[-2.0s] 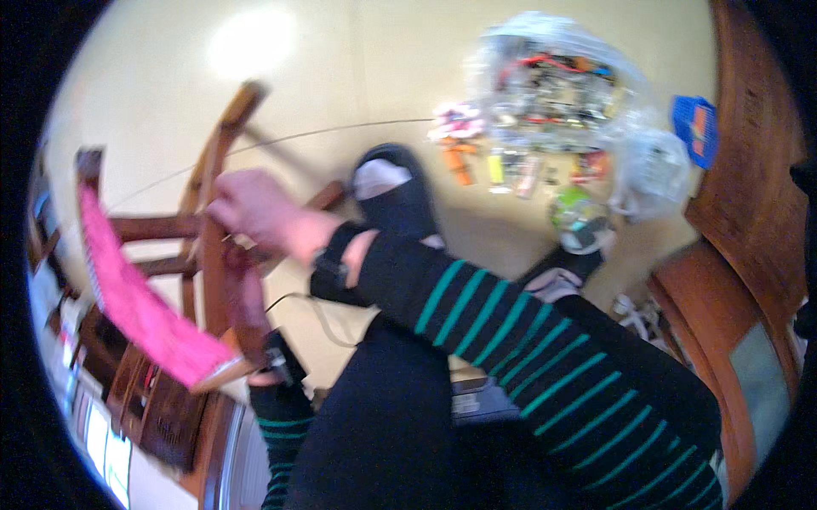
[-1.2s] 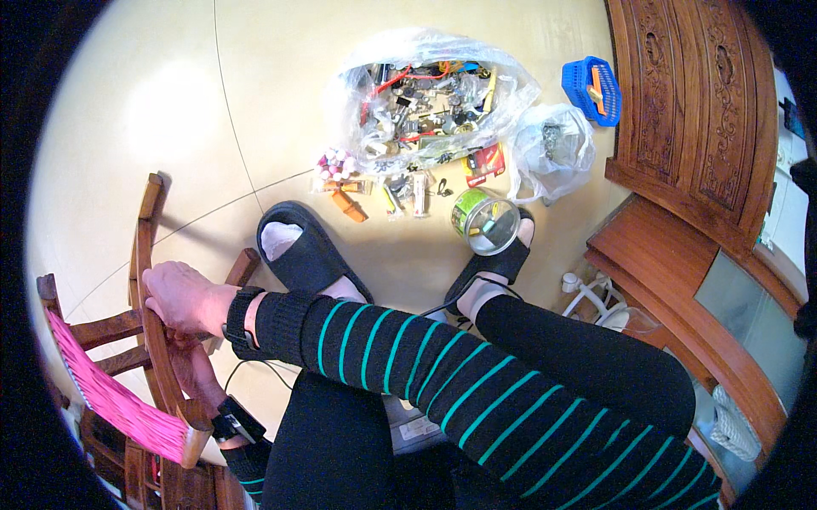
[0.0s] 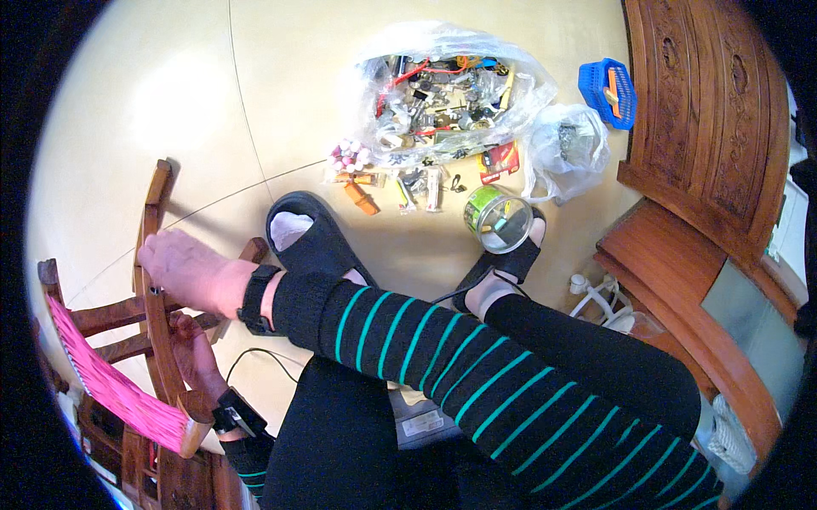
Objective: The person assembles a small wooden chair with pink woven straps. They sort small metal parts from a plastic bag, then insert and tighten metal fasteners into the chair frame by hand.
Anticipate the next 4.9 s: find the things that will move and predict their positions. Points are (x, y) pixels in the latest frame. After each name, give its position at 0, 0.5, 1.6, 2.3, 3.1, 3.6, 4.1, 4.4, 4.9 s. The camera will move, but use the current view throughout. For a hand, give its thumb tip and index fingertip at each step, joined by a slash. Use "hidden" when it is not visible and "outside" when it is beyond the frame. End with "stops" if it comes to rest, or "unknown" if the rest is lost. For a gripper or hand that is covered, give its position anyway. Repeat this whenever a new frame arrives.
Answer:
small silver metal nut: hidden hidden (236, 180) (236, 180) hidden hidden hidden hidden (464, 245)
left hand: (158, 333)/(156, 316) (163, 330)/(163, 319) (163, 328)/(162, 313) (165, 328)/(164, 308) (162, 329)/(161, 314) (155, 319)/(158, 310) (199, 291)/(230, 291) (379, 273)/(387, 264) (462, 253)/(474, 244)
right hand: (163, 273)/(160, 265) (247, 162)/(250, 153) (170, 259)/(169, 261) (165, 287)/(162, 280) (251, 171)/(244, 165) (244, 195)/(250, 186) (530, 206)/(525, 213) (450, 298)/(445, 301) (483, 244)/(462, 249)

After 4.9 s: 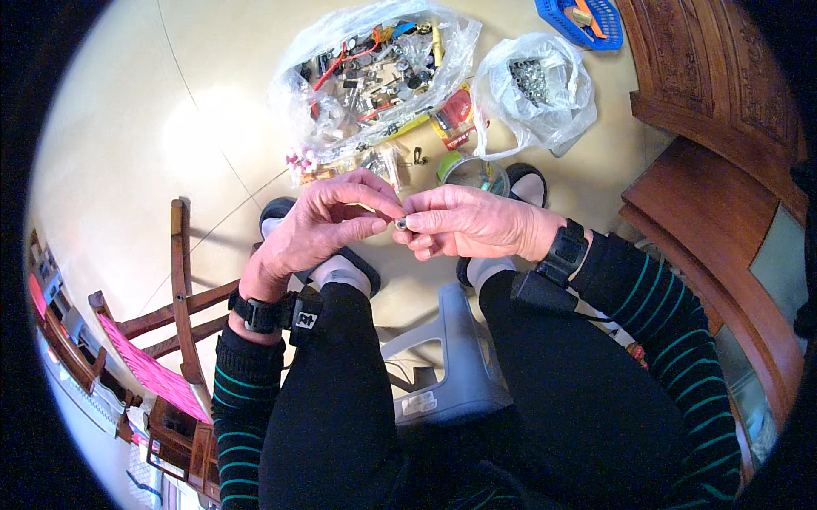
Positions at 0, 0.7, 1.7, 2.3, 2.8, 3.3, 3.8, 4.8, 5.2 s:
small silver metal nut: (401, 223) (298, 198) (296, 201) (298, 203) (275, 208) (262, 211) (251, 230) hidden hidden
small steel nut: hidden hidden hidden hidden hidden hidden (264, 211) (193, 283) (191, 289)
left hand: (386, 233)/(397, 222) (297, 199)/(298, 196) (297, 203)/(298, 200) (298, 206)/(298, 202) (273, 209)/(275, 207) (248, 221)/(253, 204) (234, 245)/(237, 228) (207, 329)/(207, 325) (197, 324)/(200, 325)
right hand: (411, 219)/(393, 228) (478, 165)/(440, 153) (543, 96)/(543, 94) (542, 77)/(538, 74) (547, 81)/(541, 76) (501, 66)/(493, 61) (260, 206)/(259, 209) (193, 278)/(191, 281) (191, 282)/(192, 282)

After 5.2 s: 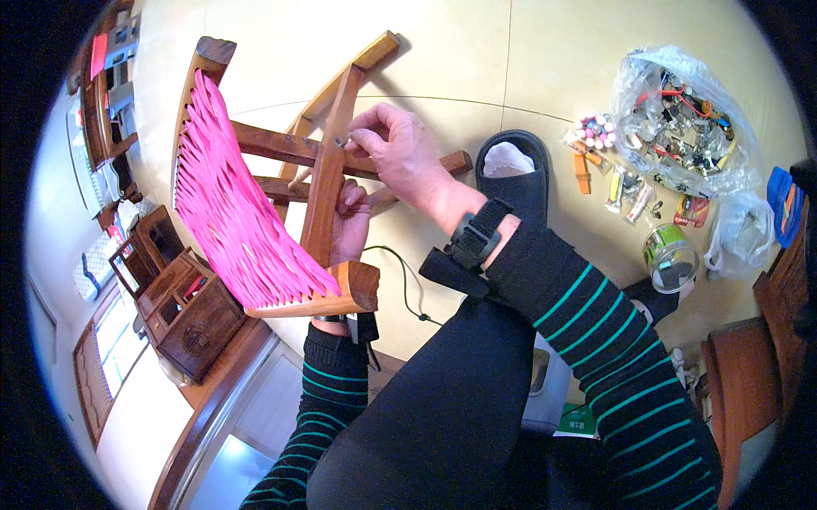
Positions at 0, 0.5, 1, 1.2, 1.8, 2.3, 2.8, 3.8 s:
left hand: (308, 181)/(313, 185) (315, 183)/(322, 176) (309, 179)/(316, 181) (306, 178)/(316, 181) (310, 181)/(316, 180) (302, 179)/(305, 180) (337, 179)/(361, 179) (454, 124)/(480, 142)
right hand: (356, 133)/(354, 133) (347, 141)/(349, 137) (346, 146)/(343, 138) (346, 144)/(343, 137) (341, 143)/(349, 136) (335, 153)/(332, 149) (648, 174)/(637, 177) (660, 288)/(661, 284)

